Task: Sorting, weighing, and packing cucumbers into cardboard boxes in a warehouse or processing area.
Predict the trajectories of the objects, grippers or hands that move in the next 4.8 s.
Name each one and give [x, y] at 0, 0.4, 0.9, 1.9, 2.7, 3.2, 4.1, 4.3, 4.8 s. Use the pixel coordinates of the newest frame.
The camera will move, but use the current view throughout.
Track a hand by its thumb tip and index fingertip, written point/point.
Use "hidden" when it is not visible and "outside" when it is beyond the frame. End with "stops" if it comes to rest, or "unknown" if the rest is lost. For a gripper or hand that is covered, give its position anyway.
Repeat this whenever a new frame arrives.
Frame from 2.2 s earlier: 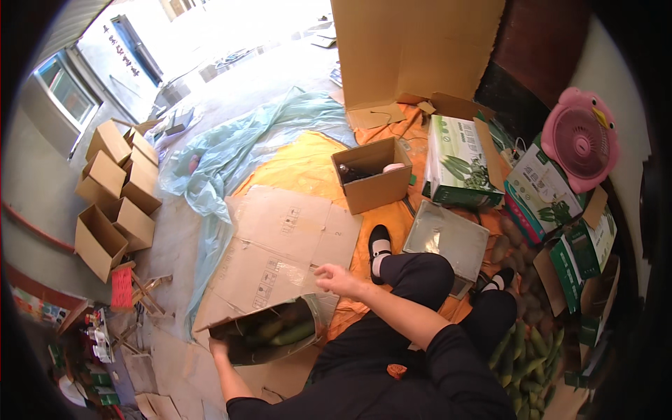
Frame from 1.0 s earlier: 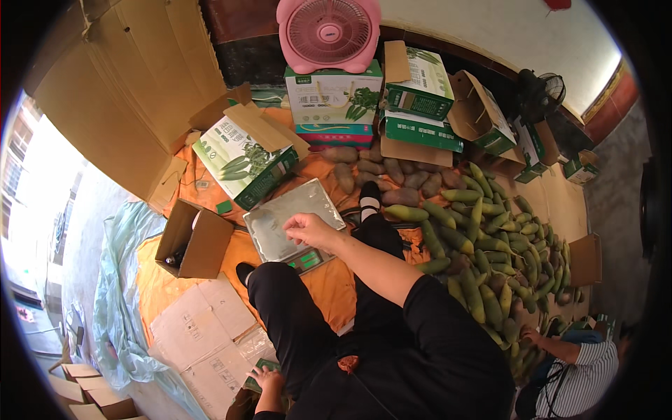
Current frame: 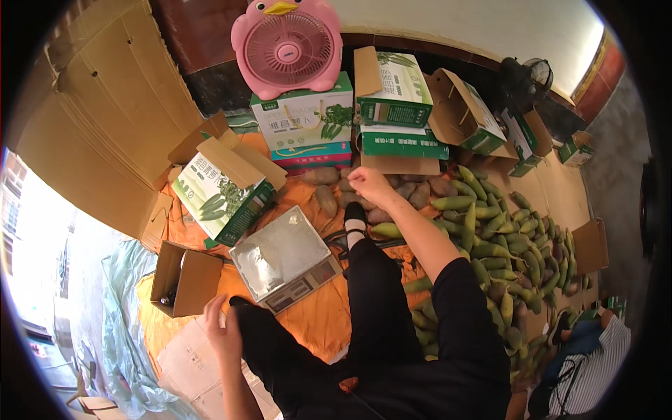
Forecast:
green cardboard gift box with yellow rope handles: [393, 89] [391, 87] [396, 92] [421, 151] [240, 252] [265, 249] [267, 256] stops
left hand: [228, 311]/[223, 300] [273, 298]/[269, 286] [272, 298]/[267, 283] [262, 310]/[257, 297] [236, 307]/[234, 295] [259, 283]/[258, 279] [241, 293]/[244, 287] [244, 294]/[246, 291] [250, 296]/[246, 294]
right hand: [350, 182]/[348, 177] [368, 134]/[367, 128] [368, 118]/[371, 116] [432, 150]/[437, 145] [320, 213]/[306, 210] [371, 238]/[368, 234] [400, 328]/[400, 323] [399, 325]/[399, 322] [399, 320]/[399, 311]

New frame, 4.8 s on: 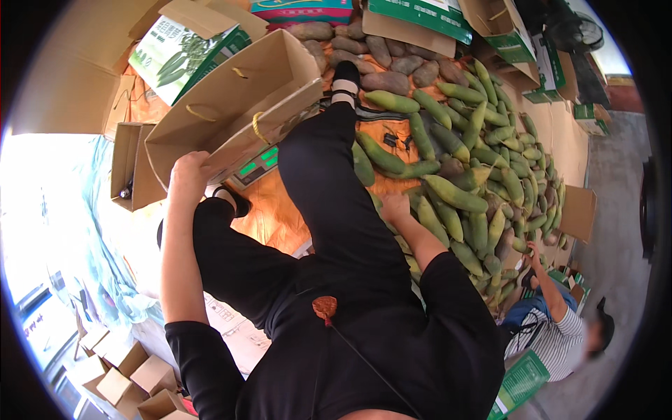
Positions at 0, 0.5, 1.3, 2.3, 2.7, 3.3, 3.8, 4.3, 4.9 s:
green cucumber: hidden [439, 183] [222, 60] [233, 119] [233, 119] [233, 119] [233, 119] [233, 119] hidden
green cucumber: hidden hidden hidden hidden hidden [448, 206] [357, 22] [251, 110] [251, 110]
left hand: [211, 166]/[207, 163] [214, 165]/[215, 159] [220, 155]/[220, 143] [231, 140]/[225, 139] [230, 142]/[224, 140] [237, 143]/[230, 143] stops
right hand: [385, 206]/[386, 196] [440, 188]/[442, 176] [227, 84]/[223, 42] [403, 196]/[405, 192] [405, 221]/[409, 210] [427, 202]/[428, 191] [363, 24]/outside [265, 75]/[266, 64] [394, 196]/[398, 192]

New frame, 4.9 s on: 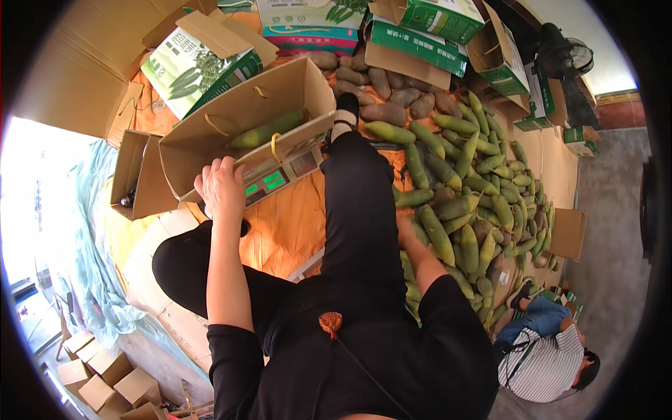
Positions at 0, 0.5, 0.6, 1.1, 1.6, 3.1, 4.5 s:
green cucumber: hidden hidden hidden [402, 179] [260, 100] [271, 119] [271, 119]
right hand: [392, 223]/[395, 220] [389, 240]/[390, 233] [384, 237]/[387, 232] [397, 202]/[407, 184] [297, 117]/[282, 80] [419, 234]/[422, 220] [338, 99]/[335, 78]

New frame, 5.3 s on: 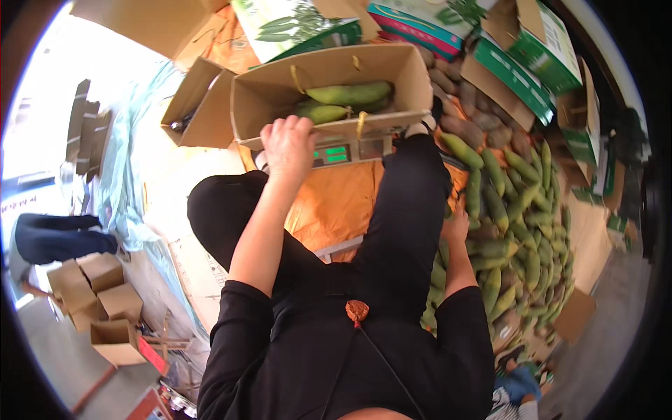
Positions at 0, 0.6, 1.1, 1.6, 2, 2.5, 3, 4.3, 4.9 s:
long green cucumber: hidden hidden [462, 192] [369, 65] [486, 202] [488, 245] stops
thick green cucumber: hidden hidden hidden hidden hidden hidden [446, 244] [492, 83] [311, 105]
left hand: [312, 136]/[305, 131] [315, 137]/[310, 134] [313, 136]/[308, 132] [310, 136]/[306, 128] [301, 135]/[294, 110] [303, 132]/[295, 109] [300, 131]/[289, 110] [288, 124]/[265, 107] [289, 125]/[258, 104]
right hand: [442, 218]/[454, 203] [438, 216]/[443, 207] [460, 224]/[460, 213] [426, 104]/[426, 70] [451, 179]/[454, 169] [406, 259]/[408, 257] [442, 253]/[457, 235] [483, 98]/[528, 47] [300, 88]/[299, 51]

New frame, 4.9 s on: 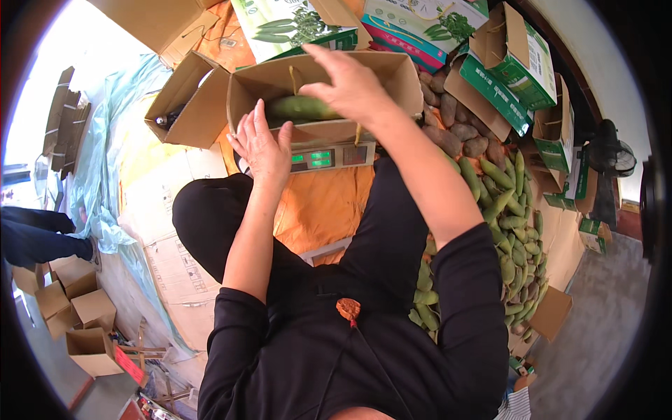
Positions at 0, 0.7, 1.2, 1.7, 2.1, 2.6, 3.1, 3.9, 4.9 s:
green cucumber: hidden hidden hidden hidden hidden [444, 273] [417, 255] hidden hidden
left hand: [289, 125]/[260, 101] [281, 123]/[260, 99] [284, 126]/[265, 102] [290, 129]/[279, 110] [289, 131]/[278, 113] [279, 128]/[273, 110] [282, 128]/[273, 109] [267, 95]/[253, 78] [234, 96]/[221, 100]
right hand: [309, 89]/[312, 53] [419, 257]/[426, 249] [404, 281]/[416, 268] [416, 278]/[429, 263] [440, 263]/[443, 248] [443, 292]/[459, 281] [420, 274]/[435, 263] [451, 116]/[451, 105] [407, 92]/[422, 102]

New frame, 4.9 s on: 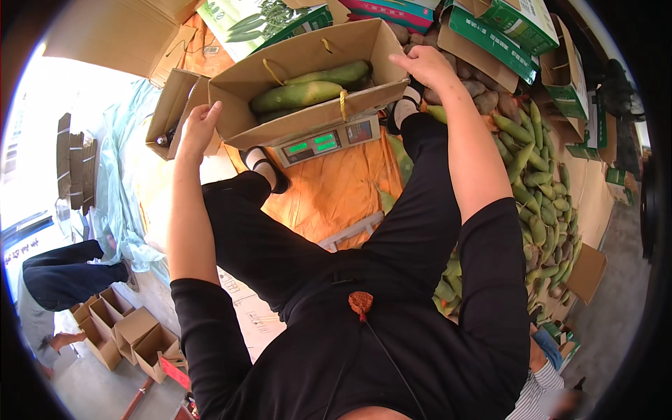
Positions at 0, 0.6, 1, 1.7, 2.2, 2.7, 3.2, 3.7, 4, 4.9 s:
small green cucumber: hidden hidden hidden hidden hidden hidden hidden hidden [471, 168] [286, 104]
left hand: [219, 103]/[210, 109] [222, 101]/[214, 113] [228, 107]/[218, 124] [224, 116]/[214, 131] [221, 115]/[213, 127] [211, 108]/[208, 125] [213, 111]/[206, 124] [222, 112]/[213, 122] [224, 110]/[213, 119] [232, 112]/[219, 118]
right hand: [392, 58]/[413, 65] [391, 60]/[411, 69] [390, 62]/[409, 67] [441, 34]/[444, 41] [446, 210]/[452, 211] [436, 208]/[437, 203] [427, 193]/[426, 190] [430, 193]/[430, 190] [484, 163]/[486, 162] [351, 31]/[352, 26]

